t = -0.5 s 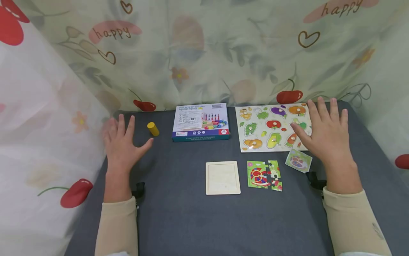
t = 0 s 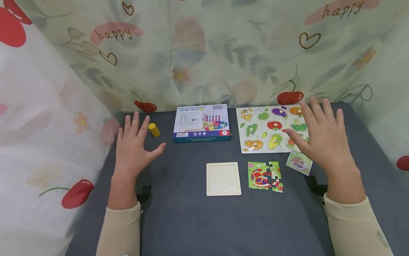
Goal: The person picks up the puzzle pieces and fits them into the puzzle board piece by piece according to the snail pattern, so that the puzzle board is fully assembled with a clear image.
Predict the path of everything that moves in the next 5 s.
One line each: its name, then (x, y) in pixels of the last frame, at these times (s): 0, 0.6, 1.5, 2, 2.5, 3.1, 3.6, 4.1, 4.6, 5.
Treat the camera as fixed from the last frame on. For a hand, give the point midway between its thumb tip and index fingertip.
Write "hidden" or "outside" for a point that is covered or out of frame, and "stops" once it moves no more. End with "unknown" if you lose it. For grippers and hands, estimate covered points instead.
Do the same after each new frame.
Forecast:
left hand: (158, 131) (180, 142) (197, 155) (203, 163) (206, 167) (209, 174) (209, 178) stops
right hand: (292, 117) (278, 128) (260, 139) (255, 150) (248, 159) (249, 165) (251, 167) (251, 166) (251, 165) (255, 161)

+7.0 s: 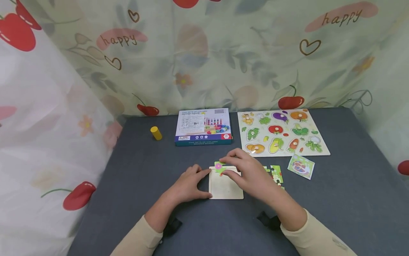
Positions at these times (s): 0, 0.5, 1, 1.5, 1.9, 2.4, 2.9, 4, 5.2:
right hand: (220, 167) (214, 170) (215, 171) (216, 172) (216, 172) (218, 170) (227, 165) (269, 152) (266, 163)

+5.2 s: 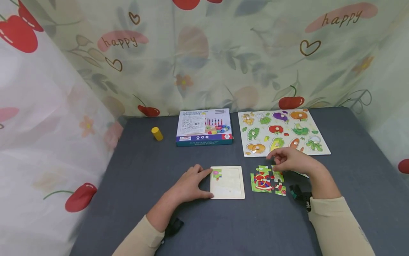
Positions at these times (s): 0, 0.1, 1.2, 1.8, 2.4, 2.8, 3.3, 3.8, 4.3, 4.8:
green edge puzzle piece with red tab: (263, 169) (263, 169) (263, 169) (265, 164) (271, 155) (270, 151) (255, 154) (241, 157) (230, 163) (225, 170)
right hand: (267, 163) (266, 164) (262, 170) (263, 166) (271, 157) (270, 153) (256, 156) (242, 159) (231, 164) (226, 169)

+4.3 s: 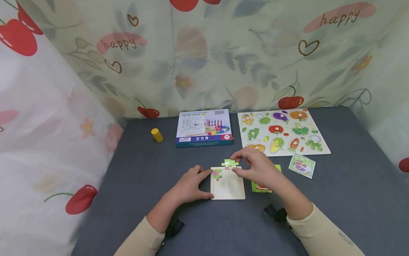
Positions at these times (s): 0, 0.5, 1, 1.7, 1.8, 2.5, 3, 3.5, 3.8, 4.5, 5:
green edge puzzle piece with red tab: (230, 164) (225, 170) stops
right hand: (231, 165) (226, 170) (227, 170) (227, 173) (227, 172) (227, 174) (225, 172) (236, 163) (244, 158) (270, 144) (278, 148)

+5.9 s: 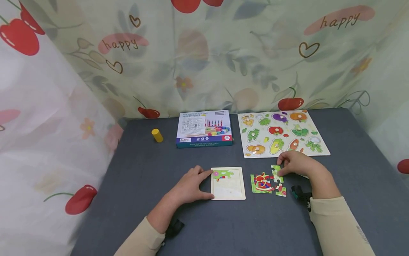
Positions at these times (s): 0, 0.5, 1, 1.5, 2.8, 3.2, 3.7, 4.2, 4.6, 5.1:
light green corner puzzle piece: (276, 170) (276, 168) (274, 168) (276, 159) (256, 154) (244, 159) (237, 166) (235, 172) stops
right hand: (275, 168) (274, 168) (273, 167) (275, 158) (258, 155) (246, 159) (239, 164) (236, 170) stops

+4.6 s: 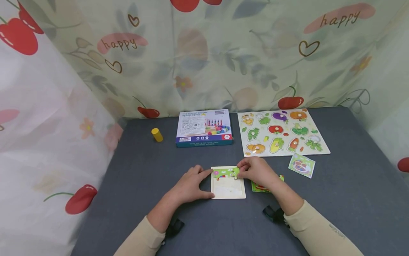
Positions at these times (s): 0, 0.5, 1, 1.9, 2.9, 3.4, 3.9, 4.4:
right hand: (236, 171) (236, 171) (236, 171) (234, 172) (244, 162) (258, 163) (259, 172) (257, 175)

